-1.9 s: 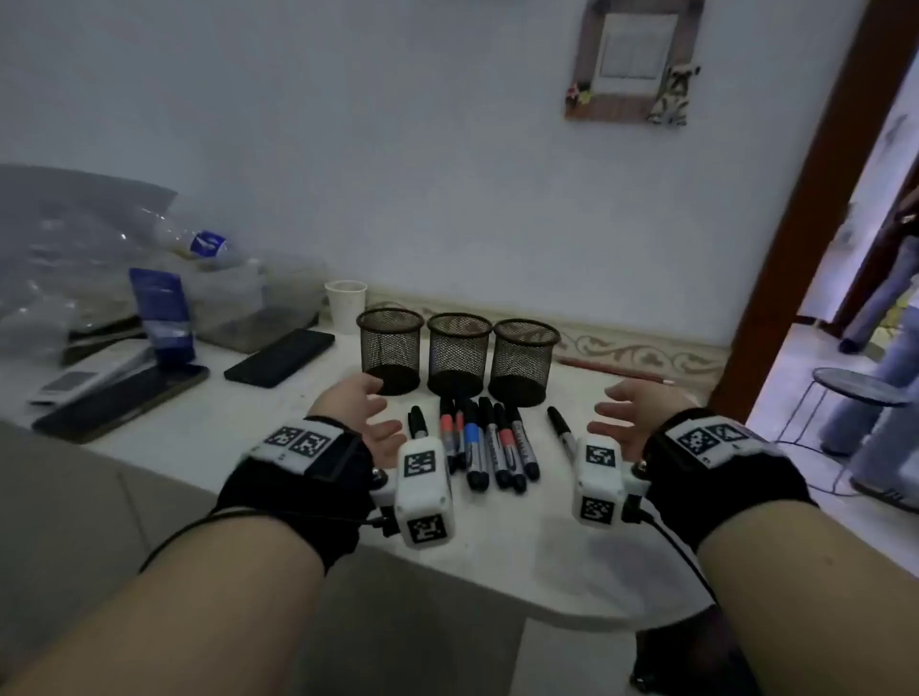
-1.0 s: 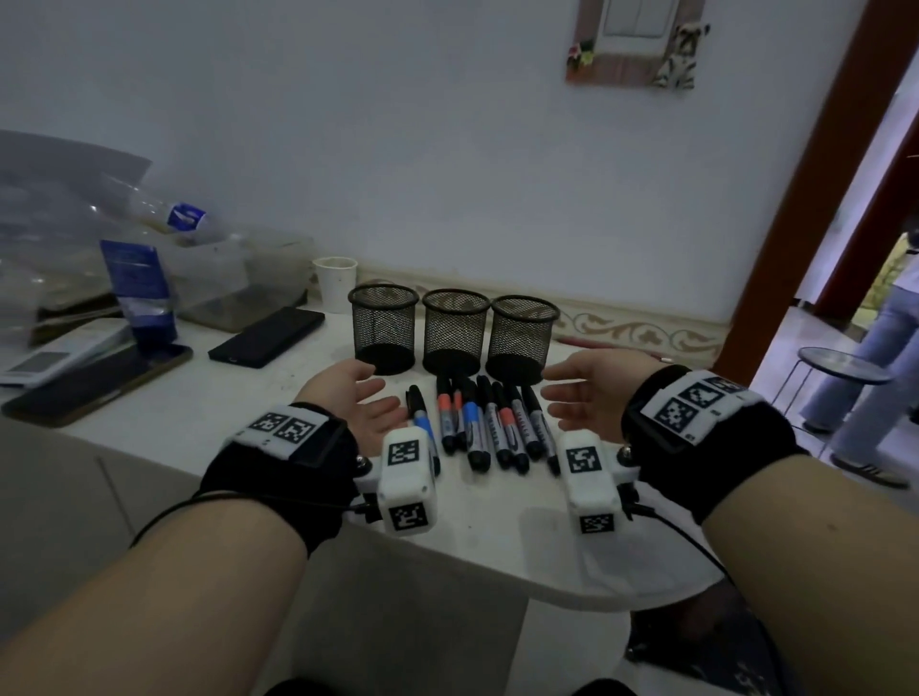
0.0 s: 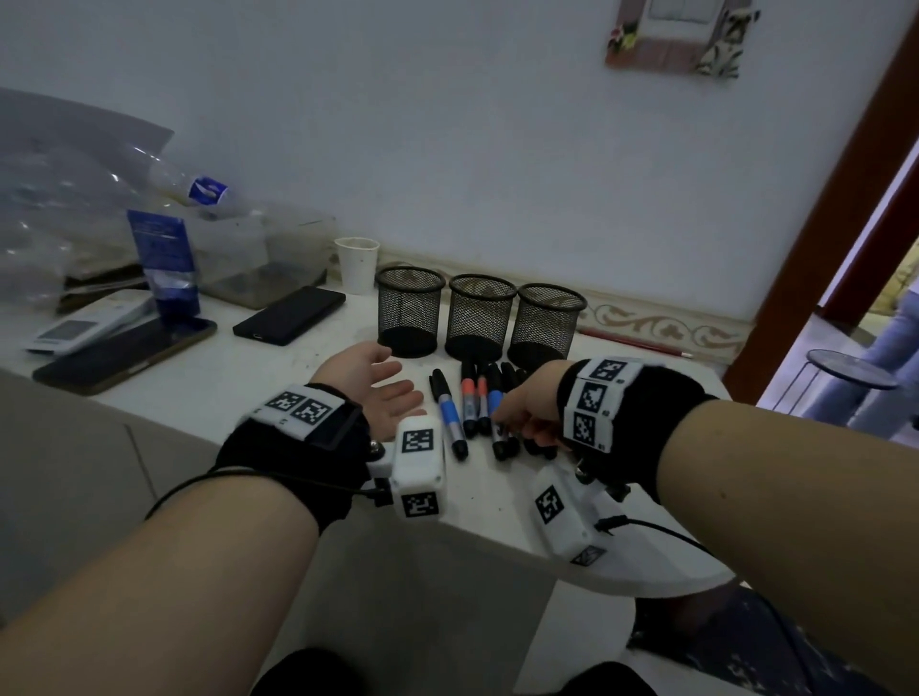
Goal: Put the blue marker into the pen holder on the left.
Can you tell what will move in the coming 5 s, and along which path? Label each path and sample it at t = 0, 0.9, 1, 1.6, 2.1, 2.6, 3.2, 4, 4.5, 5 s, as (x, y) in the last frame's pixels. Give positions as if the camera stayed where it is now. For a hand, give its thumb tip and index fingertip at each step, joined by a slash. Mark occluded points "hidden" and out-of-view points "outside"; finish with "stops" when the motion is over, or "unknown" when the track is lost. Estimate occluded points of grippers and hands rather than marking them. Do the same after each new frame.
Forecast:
blue marker: (497, 413) (497, 413) (497, 413) (497, 413) (497, 413) (502, 431) (511, 447) (428, 389) (405, 410) (428, 410)
left hand: (395, 355)/(410, 368) (398, 355)/(414, 369) (402, 356)/(420, 370) (458, 342)/(472, 382) (426, 328)/(446, 360) (399, 370)/(429, 386) (400, 396)/(428, 406) (427, 375)/(432, 399) (414, 417)/(416, 427) (447, 417)/(440, 419)
right hand: (497, 417)/(519, 425) (517, 387)/(512, 398) (526, 391)/(515, 398) (532, 374)/(515, 394) (545, 383)/(517, 397) (512, 428)/(503, 410) (502, 481)/(551, 483) (459, 420)/(466, 436) (521, 398)/(517, 419) (572, 370)/(571, 387)

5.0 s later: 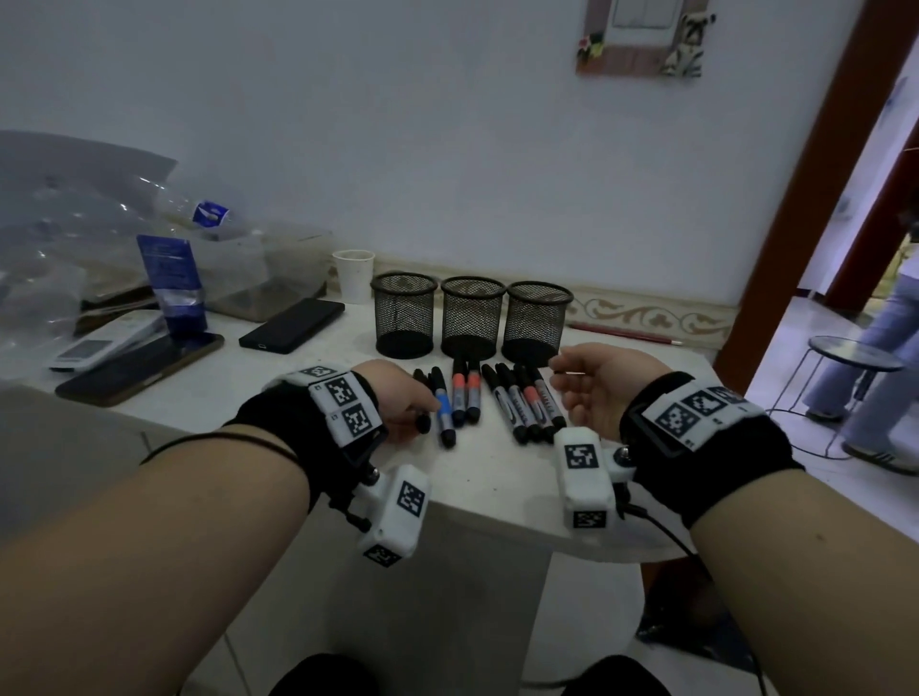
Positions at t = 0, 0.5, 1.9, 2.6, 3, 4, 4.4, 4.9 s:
red marker: (534, 400) (534, 400) (536, 426) (541, 464) (548, 457) (495, 397) (489, 394) (489, 402)
left hand: (440, 408)/(434, 410) (437, 379)/(431, 393) (422, 356)/(429, 361) (407, 368)/(420, 375) (402, 367)/(417, 375) (358, 352)/(377, 362) (366, 353)/(384, 363) (390, 355)/(405, 363)
right hand: (555, 356)/(555, 371) (588, 346)/(584, 359) (554, 426)/(533, 424) (530, 465)/(527, 470) (540, 463)/(535, 461) (496, 397)/(483, 395) (496, 400)/(489, 396) (528, 373)/(529, 381)

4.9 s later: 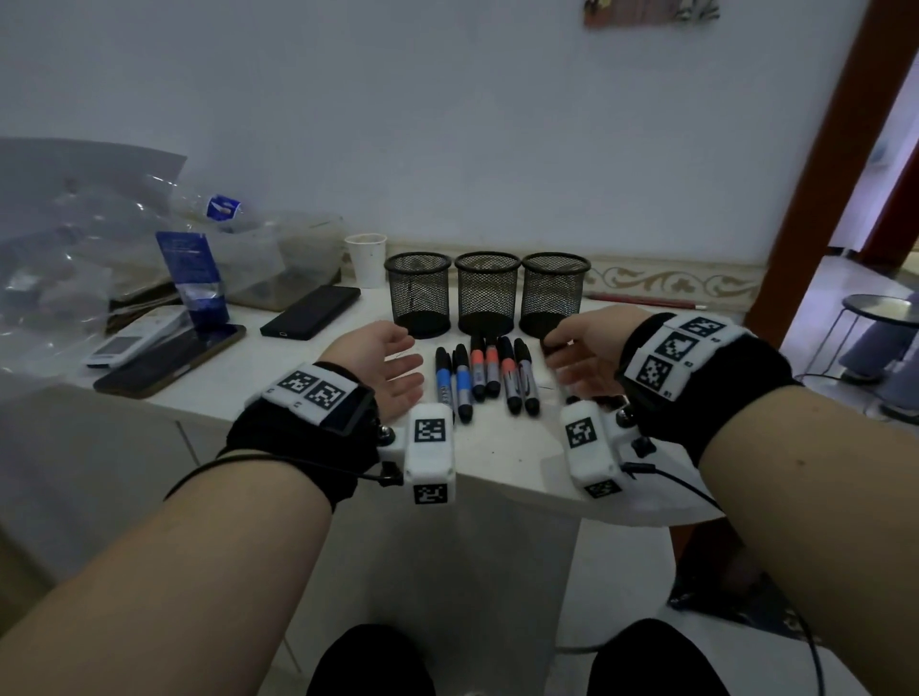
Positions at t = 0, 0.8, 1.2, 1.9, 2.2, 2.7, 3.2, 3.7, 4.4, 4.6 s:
blue marker: (444, 382) (444, 382) (444, 382) (444, 382) (444, 382) (444, 382) (444, 382) (417, 389) (422, 354) (423, 308)
blue marker: (462, 383) (462, 383) (462, 383) (462, 383) (462, 383) (458, 385) (438, 392) (429, 386) (425, 354) (429, 308)
left hand: (408, 334)/(423, 342) (417, 301)/(429, 313) (428, 315)/(443, 328) (415, 317)/(430, 328) (380, 321)/(395, 329) (342, 312)/(361, 318) (367, 335)/(384, 354) (378, 323)/(402, 365) (379, 295)/(418, 335) (378, 247)/(425, 295)
right hand: (547, 344)/(548, 353) (602, 315)/(599, 321) (615, 335)/(617, 348) (575, 306)/(572, 314) (500, 327)/(497, 338) (455, 363)/(459, 371) (443, 372)/(441, 382) (453, 371)/(435, 379) (433, 347)/(429, 351) (427, 306)/(430, 297)

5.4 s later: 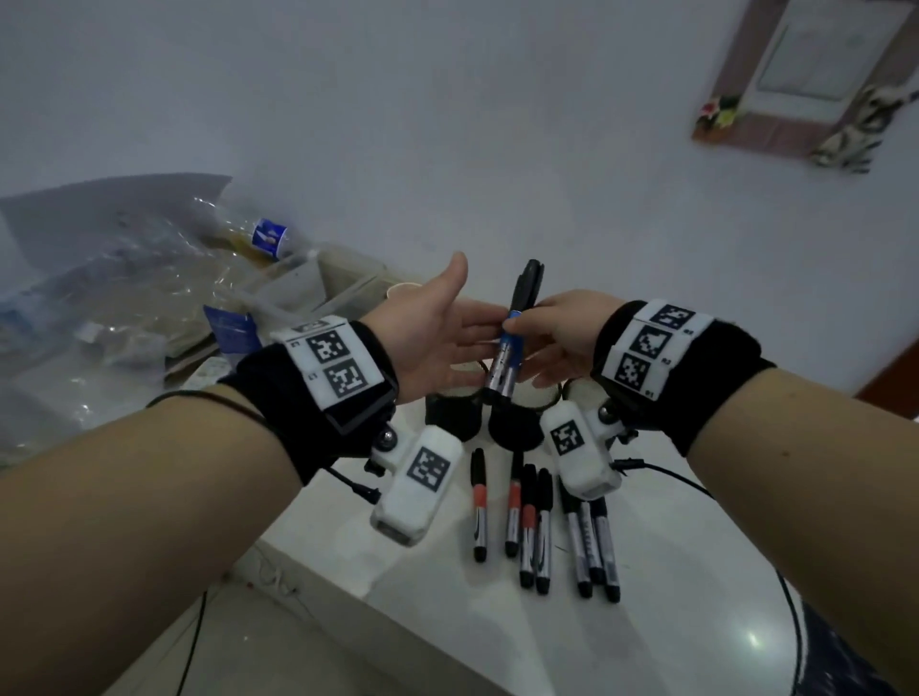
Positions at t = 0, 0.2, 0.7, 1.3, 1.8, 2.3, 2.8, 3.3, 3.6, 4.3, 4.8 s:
blue marker: (511, 330) (543, 320) (524, 321) (522, 336) (538, 340) (486, 351) (461, 373) (440, 378) (439, 377) (418, 377) (405, 377)
blue marker: (517, 334) (555, 321) (535, 321) (530, 341) (544, 347) (490, 358) (467, 378) (443, 384) (436, 387) (420, 384) (415, 382)
black mesh pen holder: (454, 409) (454, 409) (454, 409) (452, 393) (450, 399) (426, 406) (421, 404) (411, 402) (408, 400) (400, 395) (399, 401)
left hand: (462, 256)/(516, 323) (486, 234)/(535, 301) (393, 316)/(404, 327) (437, 364)/(431, 367) (429, 379)/(420, 385) (403, 391)/(395, 398) (400, 390)/(390, 397) (392, 387)/(382, 395) (391, 384)/(381, 393) (379, 382)/(373, 391) (390, 393)/(378, 418)
right hand: (502, 329)/(506, 340) (531, 315)/(538, 326) (514, 315)/(522, 317) (514, 333)/(517, 330) (533, 328)/(534, 335) (477, 346)/(475, 344) (453, 356)/(461, 374) (431, 367)/(439, 373) (432, 363)/(436, 369) (478, 361)/(474, 365) (487, 385)/(483, 388)

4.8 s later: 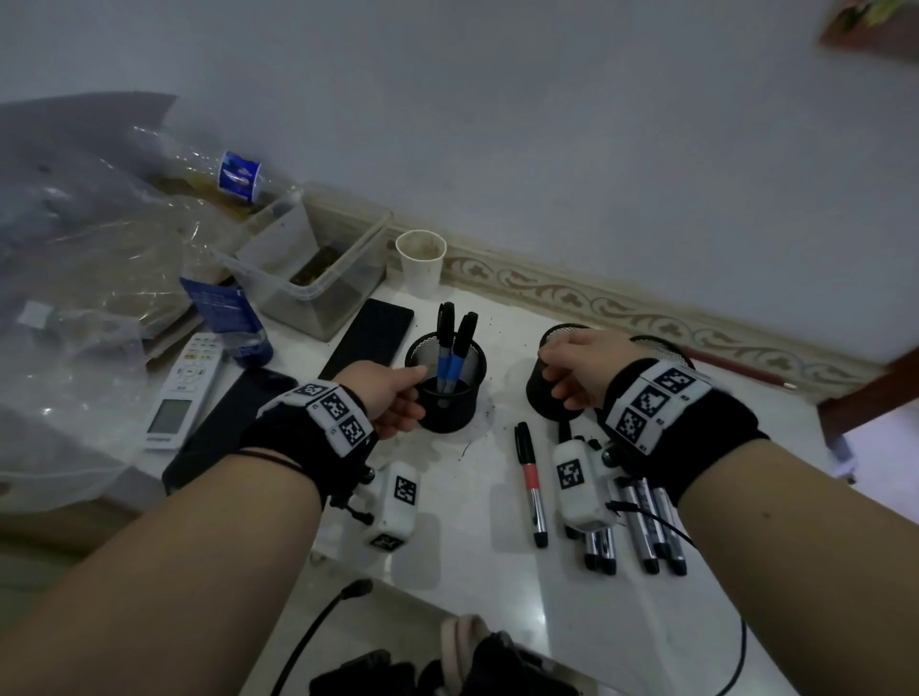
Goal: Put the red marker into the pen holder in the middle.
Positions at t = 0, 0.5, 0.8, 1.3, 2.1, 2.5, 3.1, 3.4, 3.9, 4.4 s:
blue marker: (444, 349) (451, 323) stops
blue marker: (458, 354) (473, 330) stops
pair of red markers: (540, 484) (540, 484) (540, 484) (543, 485) (530, 486) (564, 453) (706, 351) (728, 350) (692, 330) (622, 327)
black mesh pen holder: (445, 382) (455, 356) stops
black mesh pen holder: (557, 373) (557, 373) (557, 373) (557, 373) (557, 373) (557, 373) (593, 368) (588, 367) (543, 369) (522, 381)
left hand: (428, 368)/(418, 399) (482, 339)/(476, 374) (510, 349)/(507, 373) (492, 372)/(489, 393) (485, 370)/(485, 394) (494, 352)/(494, 377) (560, 355)/(558, 368) (556, 351)/(551, 376) (511, 352)/(506, 372) (495, 364)/(491, 387)
right hand: (543, 355)/(542, 361) (566, 425)/(567, 430) (576, 462)/(572, 466) (535, 470)/(549, 454) (517, 485)/(536, 481) (549, 446)/(568, 445) (669, 363)/(684, 370) (683, 358)/(694, 368) (656, 322)/(661, 341) (596, 325)/(598, 335)

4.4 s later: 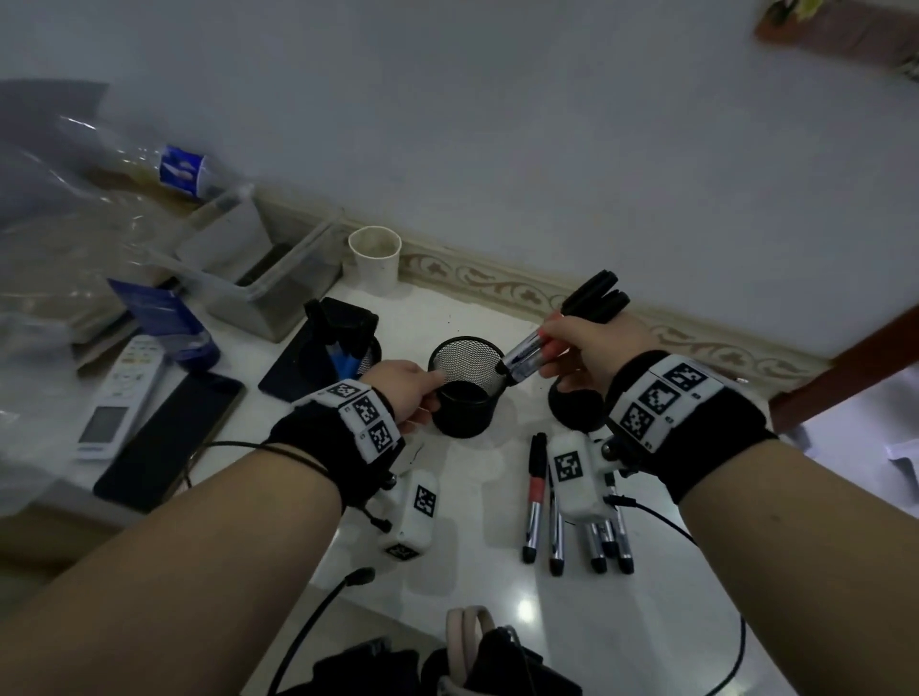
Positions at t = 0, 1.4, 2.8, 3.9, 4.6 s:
pair of red markers: (560, 330) (496, 369) stops
right hand: (541, 327)/(542, 337) (505, 349)/(504, 342) (551, 365)/(547, 357) (539, 410)/(537, 413) (516, 454)/(533, 453)

